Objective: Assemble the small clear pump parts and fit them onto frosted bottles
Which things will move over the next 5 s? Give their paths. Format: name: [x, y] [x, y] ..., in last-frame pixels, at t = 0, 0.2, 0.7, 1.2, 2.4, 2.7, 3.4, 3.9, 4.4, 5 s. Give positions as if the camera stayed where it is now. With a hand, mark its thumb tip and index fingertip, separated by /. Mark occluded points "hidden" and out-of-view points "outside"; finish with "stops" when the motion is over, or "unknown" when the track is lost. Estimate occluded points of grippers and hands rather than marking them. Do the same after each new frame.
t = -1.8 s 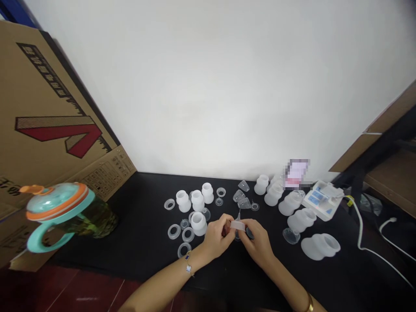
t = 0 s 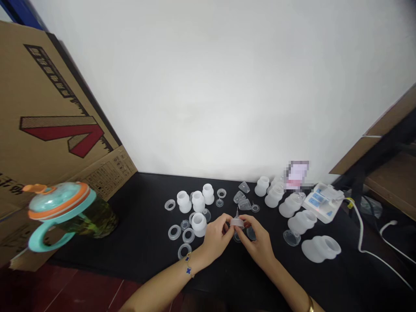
left hand: [233, 225]/[234, 226] [233, 223]/[234, 221] [235, 224]/[237, 219] [235, 222]/[237, 221] [236, 223]/[236, 223] [236, 223]/[236, 224] [236, 224]/[235, 219] [235, 224]/[234, 217] [235, 225]/[233, 220] [235, 225]/[233, 221]

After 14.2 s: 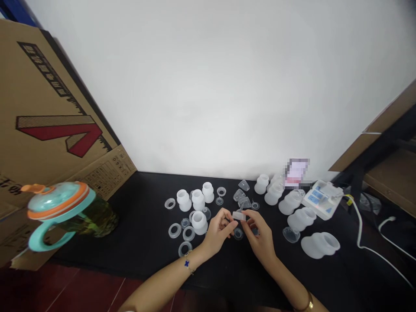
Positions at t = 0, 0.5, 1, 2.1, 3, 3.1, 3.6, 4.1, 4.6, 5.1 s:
left hand: [237, 220]/[231, 221] [237, 216]/[235, 214] [238, 218]/[236, 215] [236, 218]/[238, 219] [240, 224]/[238, 216] [240, 223]/[238, 217] [238, 219]/[237, 218] [236, 220]/[236, 221] [236, 220]/[238, 219] [239, 221]/[235, 216]
right hand: [244, 220]/[241, 214] [243, 223]/[238, 219] [240, 222]/[237, 214] [242, 224]/[238, 224] [241, 223]/[238, 216] [241, 222]/[239, 217] [239, 225]/[237, 216] stops

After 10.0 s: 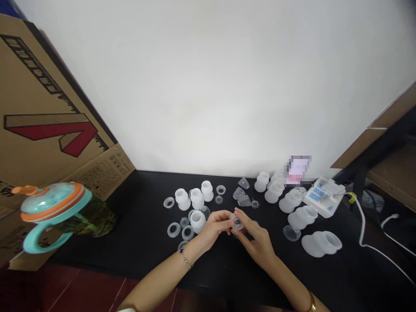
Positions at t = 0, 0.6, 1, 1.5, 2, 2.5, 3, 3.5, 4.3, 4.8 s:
right hand: [238, 229]/[235, 212] [246, 216]/[236, 209] [243, 211]/[232, 225] [238, 221]/[235, 212] [239, 220]/[235, 213] [238, 221]/[234, 215] stops

